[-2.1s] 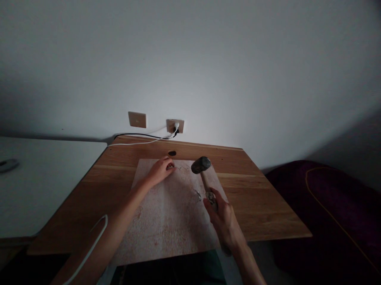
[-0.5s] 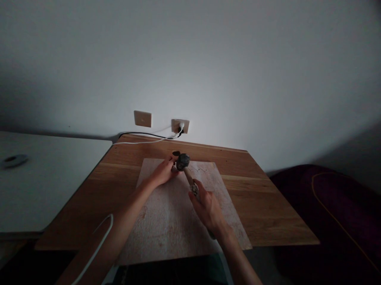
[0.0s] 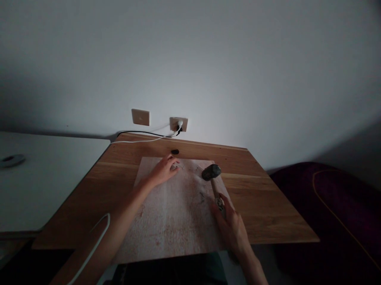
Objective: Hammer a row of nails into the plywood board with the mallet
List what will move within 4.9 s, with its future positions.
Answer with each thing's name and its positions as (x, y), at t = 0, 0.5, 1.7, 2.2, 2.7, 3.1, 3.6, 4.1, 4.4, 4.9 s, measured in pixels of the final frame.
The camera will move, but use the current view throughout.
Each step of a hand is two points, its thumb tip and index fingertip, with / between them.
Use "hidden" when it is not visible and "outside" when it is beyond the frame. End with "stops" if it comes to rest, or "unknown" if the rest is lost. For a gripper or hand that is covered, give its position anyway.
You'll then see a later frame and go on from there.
small metal nail: hidden hidden (199, 188) (197, 187) (193, 180) (170, 168) (165, 167) (168, 166) stops
left hand: (177, 168)/(179, 165) (205, 205)/(206, 198) (195, 188)/(200, 192) (192, 185)/(198, 189) (188, 179)/(193, 182) (168, 168)/(173, 168) (162, 166)/(167, 167) (164, 167)/(171, 168) stops

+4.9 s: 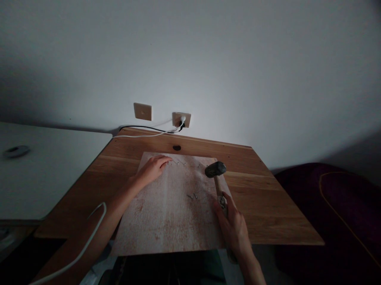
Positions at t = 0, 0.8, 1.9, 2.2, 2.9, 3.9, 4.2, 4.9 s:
black-headed mallet with wooden handle: (218, 187) (218, 186) (218, 186) (218, 186) (217, 185) (190, 169) (183, 170) (185, 170)
left hand: (165, 163)/(173, 161) (168, 162)/(173, 162) (169, 161)/(171, 158) (171, 163)/(172, 161) (172, 165)/(174, 165) (172, 164)/(173, 164) (173, 168)/(172, 159) (172, 168)/(173, 157)
right hand: (217, 200)/(218, 193) (218, 201)/(219, 193) (217, 201)/(218, 193) (217, 200)/(219, 193) (216, 201)/(219, 193) (187, 182)/(187, 180) (181, 183)/(181, 180) (184, 183)/(184, 179)

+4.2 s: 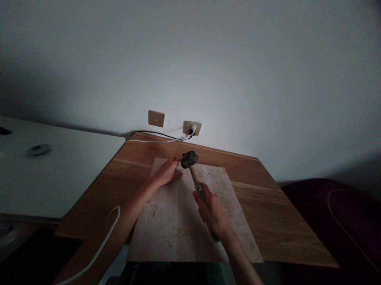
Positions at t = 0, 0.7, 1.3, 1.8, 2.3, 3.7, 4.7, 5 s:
black-headed mallet with wooden handle: (195, 178) (198, 178) (200, 179) (202, 178) (193, 180) (214, 192) stops
small metal nail: hidden hidden hidden hidden hidden (202, 203) (178, 161) (179, 160)
left hand: (184, 175)/(183, 166) (182, 174)/(184, 164) (181, 171)/(184, 169) (182, 170)/(182, 170) (184, 176)/(184, 160) (199, 203)/(202, 209) (181, 162)/(178, 160) (180, 159)/(179, 158)
right hand: (194, 191)/(193, 188) (198, 192)/(195, 187) (199, 193)/(198, 187) (203, 191)/(201, 185) (195, 193)/(193, 185) (217, 208)/(214, 199) stops

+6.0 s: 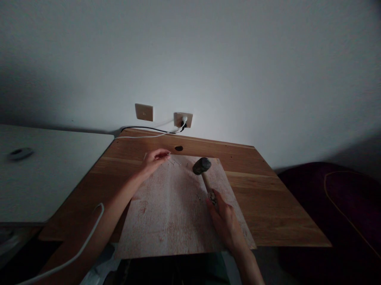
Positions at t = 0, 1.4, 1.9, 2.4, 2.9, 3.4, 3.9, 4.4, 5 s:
small metal nail: (170, 154) (168, 162) stops
left hand: (171, 157)/(170, 153) (169, 164)/(171, 163) (168, 164)/(170, 163) (169, 165)/(170, 162) (169, 163)/(167, 162) (168, 162)/(168, 162) (168, 162)/(171, 163) (168, 163)/(169, 163) (168, 163)/(167, 165)

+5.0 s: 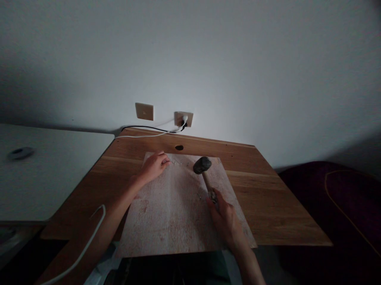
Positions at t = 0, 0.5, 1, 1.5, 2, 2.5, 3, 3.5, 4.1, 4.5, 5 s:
black-headed mallet with wooden handle: (207, 183) (197, 172) (179, 167) (180, 172) (182, 171) (184, 176) (211, 189) stops
left hand: (168, 162)/(167, 164) (174, 168)/(170, 155) (172, 168)/(170, 155) (170, 166)/(170, 156) (171, 165)/(170, 156) (172, 167)/(171, 153) (171, 165)/(171, 159) stops
right hand: (210, 198)/(208, 190) (198, 186)/(197, 180) (180, 181)/(178, 172) (182, 185)/(180, 175) (184, 184)/(182, 175) (186, 190)/(186, 181) (215, 206)/(214, 197) (213, 210)/(214, 197) (214, 206)/(212, 200) (209, 191)/(210, 182) (207, 186)/(209, 174)

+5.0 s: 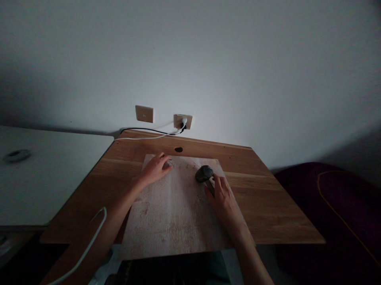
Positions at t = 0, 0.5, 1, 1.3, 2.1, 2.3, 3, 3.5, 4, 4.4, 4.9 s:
black-headed mallet with wooden handle: (211, 188) (213, 188) (211, 188) (211, 189) (210, 187) (210, 187) (209, 187) (210, 188) (210, 188) (210, 187) (182, 166)
left hand: (170, 166)/(172, 162) (170, 164)/(172, 160) (196, 199)/(200, 203) (199, 201)/(196, 205) (161, 164)/(161, 165) (160, 164)/(160, 165) (163, 164)/(162, 164) (162, 163)/(162, 164) (163, 164)/(162, 164) (163, 164)/(162, 165) (166, 169)/(163, 155)
right hand: (207, 187)/(208, 175) (208, 186)/(214, 168) (209, 186)/(210, 166) (210, 186)/(210, 166) (209, 186)/(210, 166) (208, 187)/(209, 166) (209, 186)/(209, 166) (209, 186)/(209, 167) (208, 187)/(210, 166) (210, 188)/(209, 167) (180, 167)/(181, 144)

